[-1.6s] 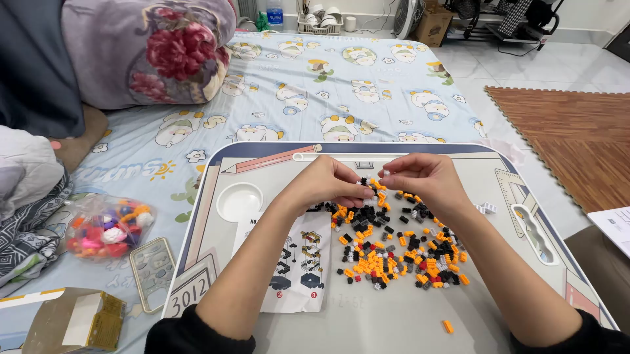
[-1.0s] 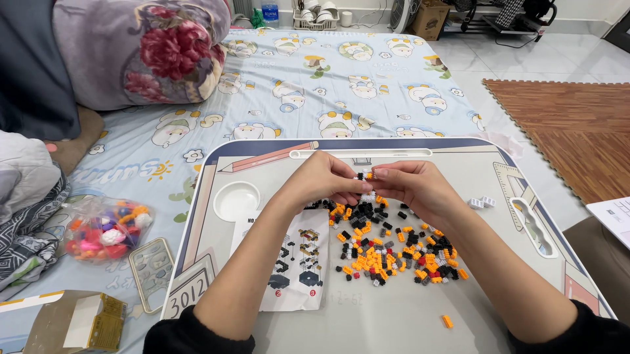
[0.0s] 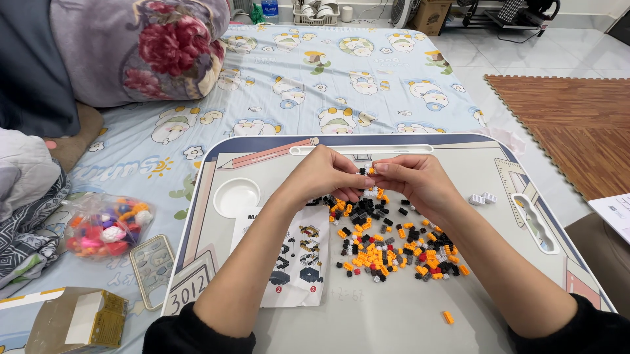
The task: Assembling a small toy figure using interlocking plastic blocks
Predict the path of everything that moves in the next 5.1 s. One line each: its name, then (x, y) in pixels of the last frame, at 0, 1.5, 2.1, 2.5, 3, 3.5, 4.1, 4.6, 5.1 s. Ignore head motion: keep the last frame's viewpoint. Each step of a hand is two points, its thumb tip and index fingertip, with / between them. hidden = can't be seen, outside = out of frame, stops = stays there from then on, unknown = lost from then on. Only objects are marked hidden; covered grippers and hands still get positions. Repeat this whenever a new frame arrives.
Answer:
small black brick: hidden hidden hidden hidden (390, 209) (388, 193) (380, 164) (373, 168) (372, 170)
left hand: (372, 187)/(366, 186) (370, 192)/(366, 187) (364, 185)/(362, 186) (364, 186)/(364, 184) (361, 186)/(366, 174) (361, 174)/(366, 173) (362, 180)/(361, 174) (365, 179)/(361, 174) (365, 185)/(362, 179)
right hand: (378, 167)/(373, 166) (377, 177)/(375, 164) (396, 227)/(392, 224) (389, 232)/(389, 226) (398, 217)/(395, 214) (395, 200)/(383, 190) (386, 171)/(381, 164) (378, 170)/(373, 168) (378, 171)/(375, 174)

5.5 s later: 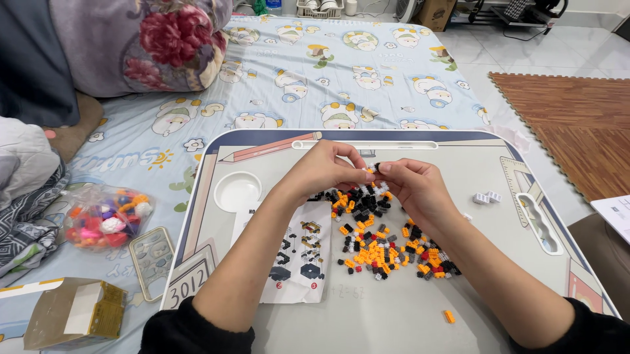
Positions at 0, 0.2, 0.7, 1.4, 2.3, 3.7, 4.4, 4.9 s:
small black brick: hidden hidden hidden (381, 272) (382, 276) (376, 168) stops
right hand: (383, 166)/(381, 172) (384, 167)/(381, 172) (383, 167)/(382, 172) (379, 177)/(379, 166) (382, 286)/(383, 277) (387, 168)/(384, 165) stops

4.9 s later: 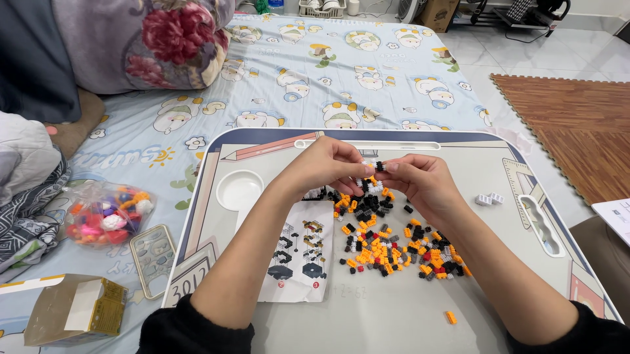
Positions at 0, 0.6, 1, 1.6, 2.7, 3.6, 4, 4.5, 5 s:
partly built black, white and orange block model: (372, 179) (372, 178) (374, 179) (365, 186) (347, 172) (351, 177) (351, 180) (358, 199) (364, 206)
tiny orange brick: hidden hidden hidden hidden hidden (420, 188) (417, 189) (405, 184) (389, 194)
left hand: (370, 176)/(367, 177) (371, 176)/(369, 177) (370, 177)/(368, 176) (372, 181)/(369, 178) (353, 160)/(355, 158) (358, 165)/(360, 164) (360, 168)/(362, 166) (366, 182)/(364, 186) (362, 196)/(365, 197)
right hand: (389, 166)/(385, 167) (388, 167)/(386, 167) (383, 171)/(380, 170) (374, 182)/(371, 178) (402, 184)/(394, 181) (425, 197)/(423, 185) (422, 198)/(421, 189) (417, 194)/(409, 189) (394, 196)/(389, 190)

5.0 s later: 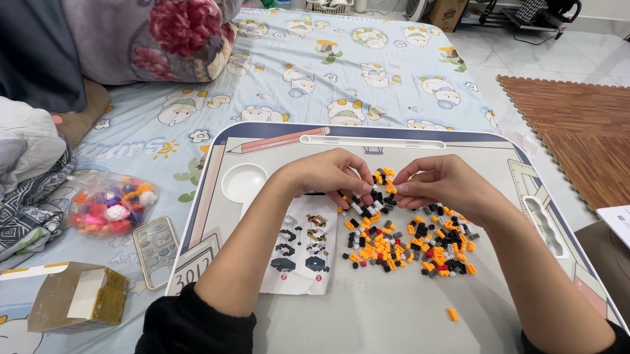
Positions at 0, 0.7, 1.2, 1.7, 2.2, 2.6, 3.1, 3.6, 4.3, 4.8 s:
partly built black, white and orange block model: (368, 202) (376, 194) (378, 193) (380, 190) (380, 193) (380, 193) (379, 192) (369, 199) (367, 199) (374, 185)
tiny orange brick: (394, 190) (387, 171) (385, 171) (380, 170) (379, 170) (379, 171) (377, 172) hidden hidden hidden
left hand: (367, 191)/(370, 192) (372, 191)/(367, 190) (372, 183)/(373, 186) (373, 181)/(373, 184) (372, 184)/(371, 186) (371, 183)/(370, 185) (371, 185)/(370, 183) (371, 188)/(374, 177) (371, 192)/(374, 181) (381, 174)/(380, 165)
right hand: (399, 192)/(394, 186) (391, 179)/(390, 167) (391, 174)/(390, 164) (385, 172)/(381, 172) (384, 175)/(382, 174) (384, 175)/(382, 174) (385, 179)/(381, 175) (379, 192)/(377, 187) (377, 190)/(375, 193) (387, 176)/(384, 176)

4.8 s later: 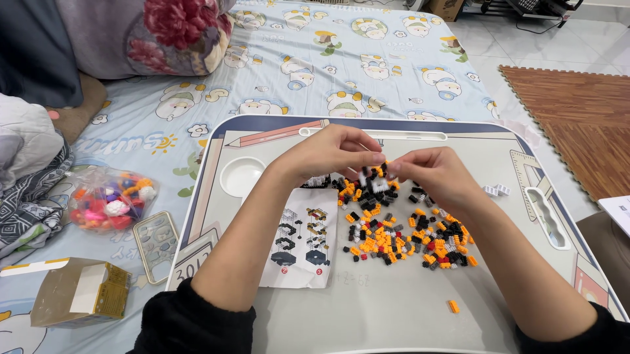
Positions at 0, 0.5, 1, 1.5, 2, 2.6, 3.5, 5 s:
tiny black brick: hidden (408, 196) (409, 184) (402, 176) (403, 169) (400, 170) (387, 175) (386, 176)
left hand: (382, 166)/(381, 158) (376, 170)/(377, 164) (377, 157)/(375, 161) (376, 160)/(372, 164) (374, 159)/(373, 163) (365, 171)/(382, 167) (375, 183)/(378, 169) (378, 185)/(374, 179)
right hand: (388, 169)/(385, 169) (411, 203)/(416, 200) (414, 189)/(415, 189) (404, 184)/(402, 180) (405, 178)/(399, 167) (408, 176)/(405, 165) (393, 177)/(388, 174) (391, 176)/(388, 174)

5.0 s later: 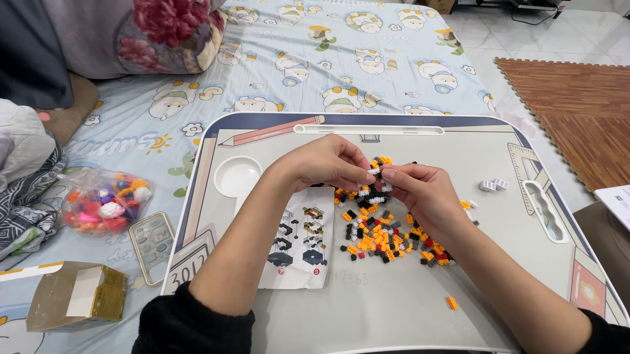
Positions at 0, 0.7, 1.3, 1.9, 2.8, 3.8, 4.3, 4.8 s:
partly built black, white and orange block model: (375, 186) (377, 182) (381, 178) (384, 171) (382, 167) stops
tiny black brick: (380, 173) (382, 171) (384, 168) (389, 163) hidden hidden hidden hidden
left hand: (372, 182)/(368, 176) (376, 180)/(374, 172) (378, 178)/(377, 168) (384, 174)/(380, 165) (384, 179)/(382, 168) (386, 176)/(385, 166) (388, 175)/(386, 166) (392, 172)/(390, 165)
right hand: (385, 172)/(382, 171) (386, 169)/(383, 169) (388, 167)/(387, 167) (390, 162)/(391, 159) (390, 157)/(387, 151) stops

